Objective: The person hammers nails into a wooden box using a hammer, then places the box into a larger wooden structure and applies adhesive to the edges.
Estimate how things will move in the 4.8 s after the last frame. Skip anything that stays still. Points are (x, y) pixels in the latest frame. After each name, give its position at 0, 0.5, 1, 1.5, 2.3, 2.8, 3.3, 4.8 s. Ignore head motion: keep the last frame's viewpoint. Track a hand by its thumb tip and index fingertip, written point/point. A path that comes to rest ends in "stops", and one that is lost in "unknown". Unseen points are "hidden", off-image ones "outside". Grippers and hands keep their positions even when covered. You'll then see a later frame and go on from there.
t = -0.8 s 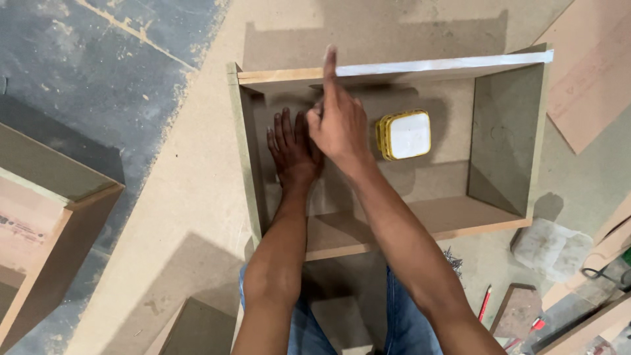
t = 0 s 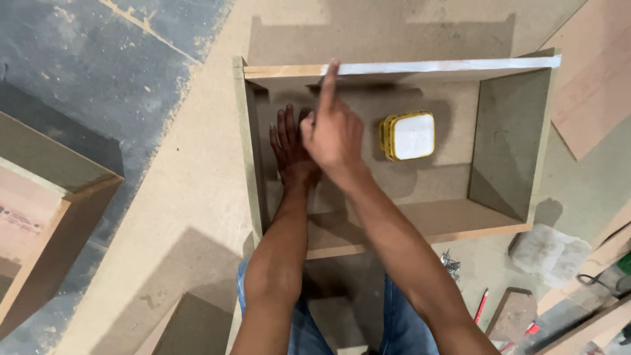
left hand: (325, 142)/(299, 109) (315, 137)/(299, 110) (315, 137)/(301, 111) (316, 138)/(299, 110) (309, 132)/(307, 124) (324, 134)/(307, 115) (325, 141)/(304, 119) (300, 139)/(285, 117)
right hand: (313, 114)/(337, 59) (390, 158)/(416, 112) (401, 179)/(418, 141) (359, 164)/(358, 120) (297, 131)/(297, 80) (308, 122)/(332, 69) (294, 125)/(308, 72) (244, 131)/(255, 81)

